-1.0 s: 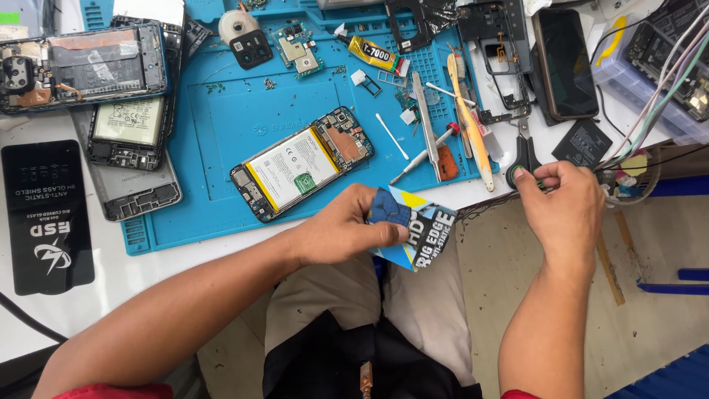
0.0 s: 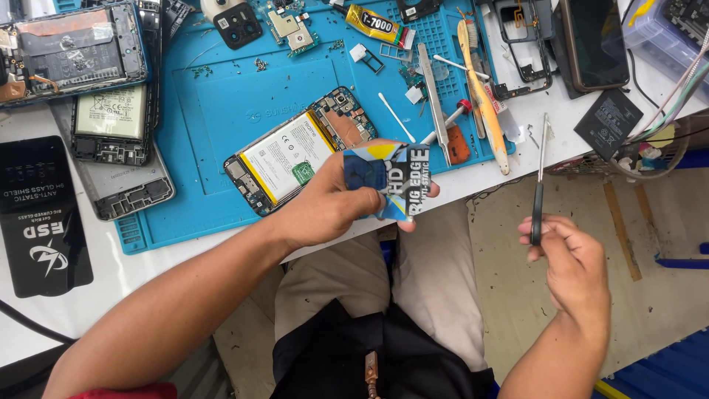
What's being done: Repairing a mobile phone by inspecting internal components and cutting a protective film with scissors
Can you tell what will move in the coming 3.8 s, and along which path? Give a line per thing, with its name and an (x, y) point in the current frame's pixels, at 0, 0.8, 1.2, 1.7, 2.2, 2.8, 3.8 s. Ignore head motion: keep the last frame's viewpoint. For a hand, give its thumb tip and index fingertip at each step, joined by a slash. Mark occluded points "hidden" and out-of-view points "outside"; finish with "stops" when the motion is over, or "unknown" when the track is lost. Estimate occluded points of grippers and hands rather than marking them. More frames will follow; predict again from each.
blue printed screen protector packaging card: (390, 181) (370, 145) (375, 148) (380, 157) (381, 162) stops
scissors with black and green handles: (539, 188) (440, 205) (434, 218) (430, 220) stops
left hand: (381, 205)/(419, 168) (382, 164)/(384, 161) (385, 168)/(395, 163) (391, 177)/(394, 184) (393, 181)/(405, 175) (392, 182)/(403, 185) (402, 178)/(400, 180)
right hand: (545, 228)/(524, 227) (437, 268)/(416, 260) (452, 283)/(420, 271) (436, 278)/(421, 269) (439, 276)/(420, 269) (430, 270)/(414, 267) (420, 273)/(408, 268)

